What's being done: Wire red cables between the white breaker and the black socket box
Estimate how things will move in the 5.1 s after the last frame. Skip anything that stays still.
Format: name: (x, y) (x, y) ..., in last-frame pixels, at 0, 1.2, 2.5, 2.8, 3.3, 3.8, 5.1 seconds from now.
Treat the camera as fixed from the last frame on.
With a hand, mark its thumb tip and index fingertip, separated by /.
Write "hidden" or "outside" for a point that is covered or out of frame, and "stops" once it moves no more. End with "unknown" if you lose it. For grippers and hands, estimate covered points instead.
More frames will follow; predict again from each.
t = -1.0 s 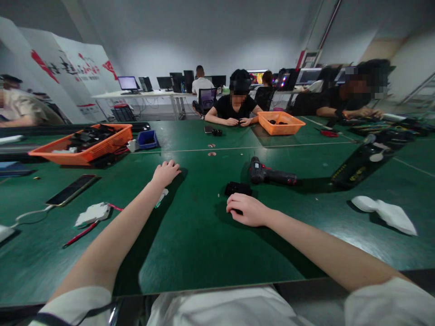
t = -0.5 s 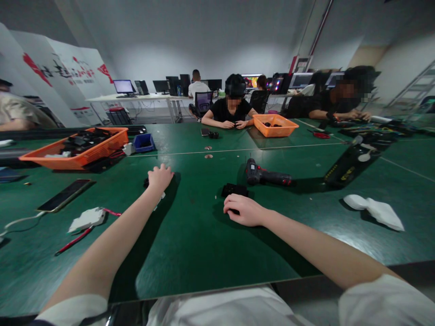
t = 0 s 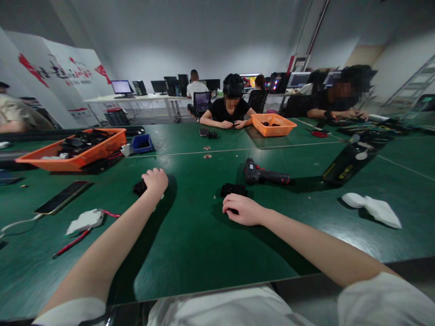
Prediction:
short red cable: (72, 244) (72, 244) (72, 244) (72, 244) (72, 244) hidden (184, 212)
left hand: (161, 174)/(160, 174) (138, 196)/(139, 196) (186, 216)/(195, 210) (151, 211)/(157, 205) (130, 198)/(129, 194) (118, 204)/(102, 199) (180, 223)/(184, 213)
right hand: (229, 213)/(225, 215) (229, 212)/(225, 214) (231, 206)/(225, 204) (229, 206)/(224, 205) (228, 208)/(224, 209) (229, 209)/(225, 210) (229, 210)/(227, 212)

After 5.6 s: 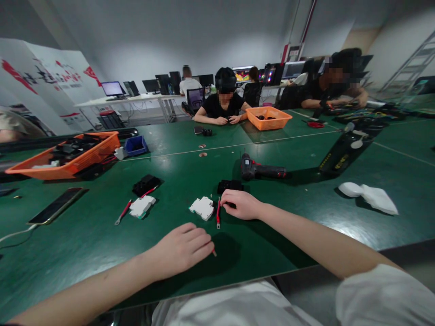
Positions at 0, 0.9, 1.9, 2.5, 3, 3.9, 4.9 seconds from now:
white circuit breaker: (202, 207) (202, 207) (202, 207) (205, 208) (204, 208) (204, 205) (198, 198)
short red cable: (213, 250) (227, 233) stops
white breaker and black box assembly with red cables: (143, 197) (142, 197) (108, 222) (93, 232) stops
left hand: (205, 248)/(212, 247) (153, 193)/(150, 179) (131, 212)/(125, 201) (198, 214)/(206, 202) (200, 215)/(208, 200) (200, 209)/(200, 200) (195, 205)/(196, 191)
right hand: (225, 206)/(221, 207) (225, 208)/(222, 210) (225, 208)/(222, 210) (225, 209)/(222, 211) (234, 190)/(229, 185) (233, 193)/(225, 183) (223, 207)/(224, 205)

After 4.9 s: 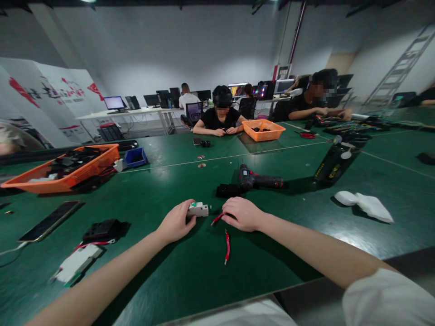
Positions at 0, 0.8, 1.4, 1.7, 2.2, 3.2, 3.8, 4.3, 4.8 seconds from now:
white circuit breaker: (198, 210) (197, 206) (205, 204) (215, 205) (215, 205) (215, 214) (214, 223) stops
short red cable: (217, 218) (226, 200) (225, 200) (226, 200) (224, 200) (224, 200) (228, 201) (226, 206) (226, 206)
short red cable: (228, 246) (228, 246) (228, 246) (228, 246) (225, 243) (196, 214) (193, 215) stops
left hand: (194, 217)/(196, 203) (191, 213)/(191, 196) (192, 213)/(195, 198) (193, 214)/(202, 204) (214, 262)/(231, 257) (193, 217)/(196, 214) stops
right hand: (223, 219)/(224, 217) (227, 212)/(236, 221) (227, 206)/(236, 213) (224, 208)/(228, 202) (225, 210)/(224, 205) (225, 222)/(227, 219) (234, 208)/(234, 203) (235, 203)/(231, 197) (233, 196)/(237, 184)

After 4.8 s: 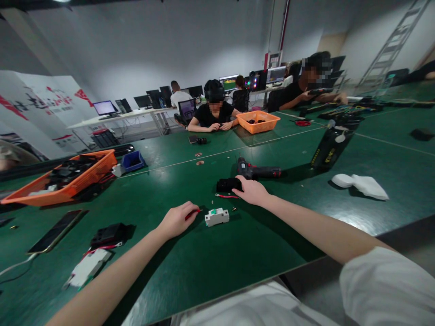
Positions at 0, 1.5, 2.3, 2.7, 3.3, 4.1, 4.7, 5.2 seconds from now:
short red cable: (227, 197) (227, 197) (227, 200) (232, 180) stops
right hand: (233, 189)/(236, 177) (231, 191)/(233, 180) (236, 203)/(237, 202) (238, 181)/(238, 182) (235, 187)/(236, 186) (236, 187)/(238, 186) (236, 188)/(242, 193) (235, 188)/(242, 194)

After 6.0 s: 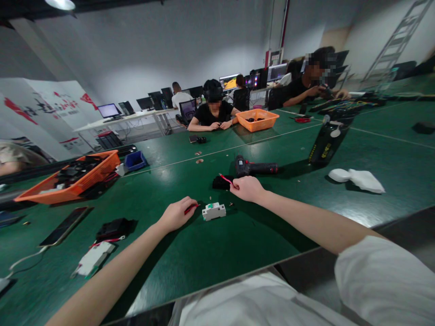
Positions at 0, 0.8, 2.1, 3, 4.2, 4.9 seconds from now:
white circuit breaker: (214, 211) (214, 211) (214, 211) (214, 203) (216, 202) (213, 207)
short red cable: (192, 206) (193, 207) (197, 218) (198, 208) (199, 208) (197, 212)
right hand: (232, 185)/(238, 191) (232, 183)/(239, 190) (226, 205)/(231, 205) (219, 206)/(219, 205) (220, 205)/(219, 203) (219, 211)/(219, 209)

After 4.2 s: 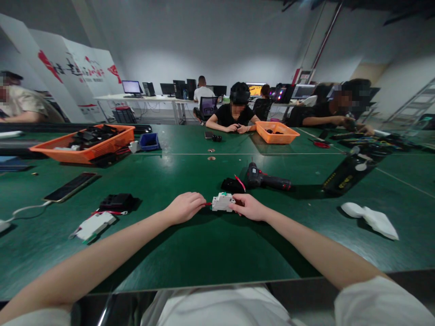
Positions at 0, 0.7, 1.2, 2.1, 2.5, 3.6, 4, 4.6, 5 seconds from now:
white circuit breaker: (224, 203) (221, 207) (219, 210) stops
black and red cordless drill: (262, 178) (262, 178) (262, 178) (262, 178) (260, 177) (273, 166) (282, 199) (260, 213) (258, 215)
left hand: (203, 206)/(205, 204) (204, 209)/(206, 208) (209, 215)/(211, 208) stops
right hand: (229, 207)/(226, 205) (227, 213)/(225, 210) (227, 217)/(224, 212) (245, 191)/(242, 191) (263, 186)/(266, 174) (258, 171)/(260, 168) (265, 208)/(257, 209) (241, 222)/(247, 231) (236, 225)/(250, 236)

